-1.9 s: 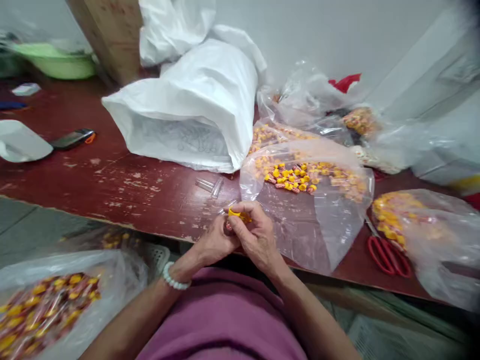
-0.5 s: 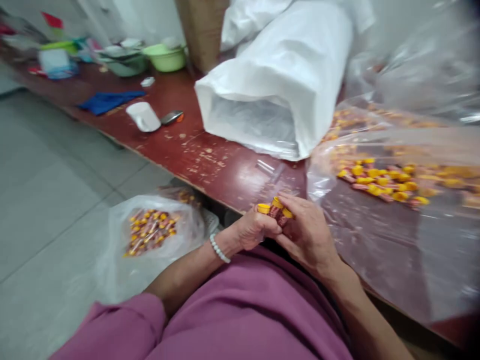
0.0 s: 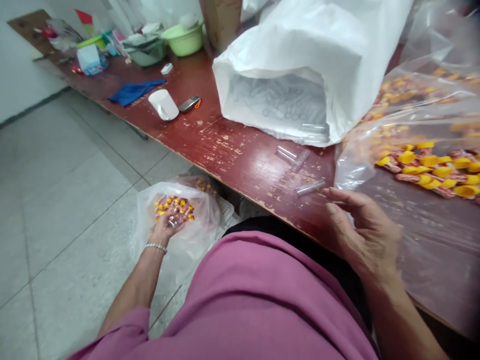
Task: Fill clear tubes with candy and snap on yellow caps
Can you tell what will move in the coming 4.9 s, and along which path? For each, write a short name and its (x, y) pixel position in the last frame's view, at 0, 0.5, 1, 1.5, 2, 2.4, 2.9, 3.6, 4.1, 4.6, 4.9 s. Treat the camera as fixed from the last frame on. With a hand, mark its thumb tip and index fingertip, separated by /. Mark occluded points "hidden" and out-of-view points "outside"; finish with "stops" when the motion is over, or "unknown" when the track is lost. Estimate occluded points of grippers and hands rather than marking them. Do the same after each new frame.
bunch of clear tubes: (294, 158) (294, 158) (294, 158) (302, 161) (305, 173) (302, 172) (300, 175) (314, 190) (304, 180) (307, 184) (319, 196)
yellow cap with candy: hidden hidden hidden hidden hidden hidden hidden (335, 192) (310, 173) (317, 184) (331, 200)
right hand: (330, 207)/(332, 191) (318, 202)/(305, 185) (319, 188)/(309, 172) (324, 185)/(317, 170) (316, 184)/(316, 167) (322, 197)/(324, 170) (422, 182)/(422, 170) (340, 200)/(335, 193) (380, 171)/(370, 161) (390, 167)/(384, 164) (369, 185)/(372, 170)

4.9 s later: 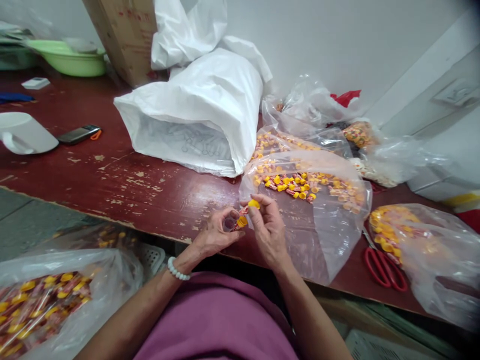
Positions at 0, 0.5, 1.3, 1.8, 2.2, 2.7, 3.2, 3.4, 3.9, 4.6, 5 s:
bunch of clear tubes: (233, 221) (230, 222) (233, 220) (234, 219) (230, 218) (234, 220) (231, 221) (231, 219) (222, 218) (165, 244) (51, 313)
yellow cap with candy: (252, 206) (235, 217) (237, 213) (235, 212) (229, 212) hidden hidden hidden hidden hidden hidden
left hand: (247, 232)/(244, 220) (248, 236)/(247, 221) (241, 237)/(245, 226) (238, 229)/(240, 222) (240, 229)/(236, 222) (246, 234)/(244, 222) (242, 235)/(242, 223) (238, 231)/(239, 223) (234, 237)/(238, 228) (176, 254)/(175, 248) (65, 291)/(64, 287)
right hand: (254, 208)/(255, 197) (233, 228)/(229, 210) (241, 229)/(236, 214) (263, 206)/(259, 194) (268, 184)/(267, 180) (243, 220)/(241, 209) (236, 230)/(233, 219) (223, 246)/(226, 225) (214, 249)/(223, 209) (186, 265)/(189, 221) (229, 221)/(227, 205)

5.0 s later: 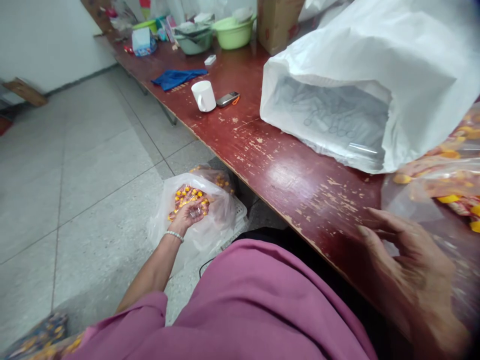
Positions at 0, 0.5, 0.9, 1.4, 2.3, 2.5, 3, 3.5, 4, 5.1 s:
bunch of clear tubes: hidden hidden hidden hidden (358, 218) (350, 214) (355, 215) (353, 216) (379, 238) (367, 231)
yellow cap with candy: hidden hidden hidden hidden hidden hidden hidden hidden (475, 265) (383, 233)
left hand: (202, 204)/(201, 201) (200, 198)/(196, 190) (320, 156)/(331, 145) (367, 168)/(369, 160) (337, 225)/(365, 207) (346, 230)/(364, 202) (373, 232)/(375, 214) (379, 217)/(374, 210) (410, 263)/(409, 253) (396, 254)/(380, 240)
right hand: (360, 229)/(367, 208) (374, 224)/(372, 213) (372, 222)/(364, 213) (373, 219)/(364, 211) (351, 222)/(366, 204) (362, 221)/(368, 212) (378, 228)/(365, 218) outside (476, 268)/(450, 244) (474, 219)/(473, 215)

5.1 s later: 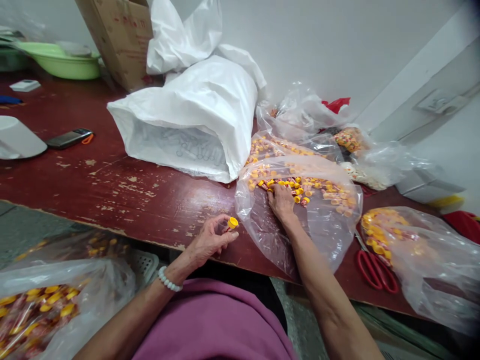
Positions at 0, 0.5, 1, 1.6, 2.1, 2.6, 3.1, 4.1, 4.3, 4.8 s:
bunch of clear tubes: (226, 227) (228, 230) (228, 234) (219, 228) (191, 240) outside hidden hidden hidden hidden
left hand: (239, 234)/(235, 227) (243, 237)/(241, 232) (242, 243)/(236, 242) (234, 236)/(232, 233) (203, 245)/(204, 243) (6, 329)/(4, 317) (83, 235)/(62, 226) (215, 153)/(211, 147) (213, 159)/(210, 152) (215, 186)/(214, 176)
right hand: (270, 192)/(270, 189) (255, 214)/(250, 209) (248, 235)/(233, 230) (225, 249)/(228, 211) (202, 262)/(202, 220) (225, 220)/(225, 211) (229, 211)/(228, 207) (241, 201)/(236, 200) stops

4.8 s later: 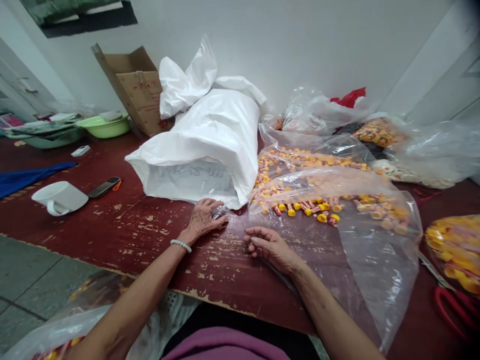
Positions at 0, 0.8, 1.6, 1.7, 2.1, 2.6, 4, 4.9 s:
bunch of clear tubes: (220, 211) (218, 232) (218, 232) (216, 232) (212, 231) (207, 232) (211, 235) (204, 240)
left hand: (225, 216)/(223, 205) (196, 244)/(205, 222) (198, 241)/(202, 237) (199, 242)/(204, 232) (202, 235)/(204, 223) (203, 232)/(204, 217) (218, 240)/(214, 231) (218, 249)/(215, 225)
right hand: (252, 240)/(248, 233) (234, 242)/(233, 228) (237, 243)/(223, 229) (234, 241)/(223, 227) (222, 229)/(214, 212) (217, 229)/(212, 220) (234, 246)/(224, 234) (213, 240)/(209, 225)

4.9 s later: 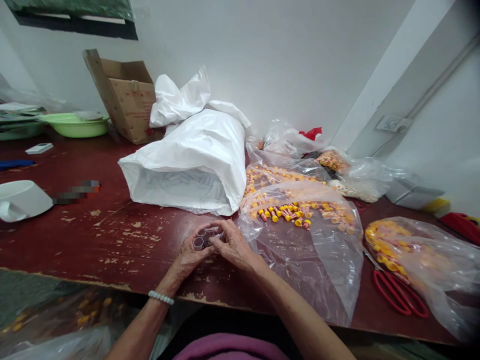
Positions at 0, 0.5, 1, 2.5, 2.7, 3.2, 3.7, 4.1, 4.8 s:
bunch of clear tubes: (206, 238) (205, 240) (199, 237) (222, 248) (222, 249) (225, 250) (223, 253) (220, 256) (222, 259)
yellow cap with candy: hidden hidden hidden (244, 235) (240, 242) (241, 242) (240, 244) (236, 248) (243, 255)
left hand: (218, 247)/(214, 227) (218, 247)/(211, 231) (216, 243)/(204, 229) (240, 265)/(226, 242) (239, 267)/(225, 243) (241, 267)/(235, 247) (237, 269)/(228, 249) (238, 272)/(224, 250) (240, 278)/(229, 253)
right hand: (213, 240)/(209, 226) (210, 240)/(206, 227) (259, 215)/(254, 210) (241, 239)/(240, 236) (236, 264)/(239, 241) (232, 279)/(238, 247) (231, 279)/(238, 247) (232, 287)/(235, 250) (248, 259)/(240, 248)

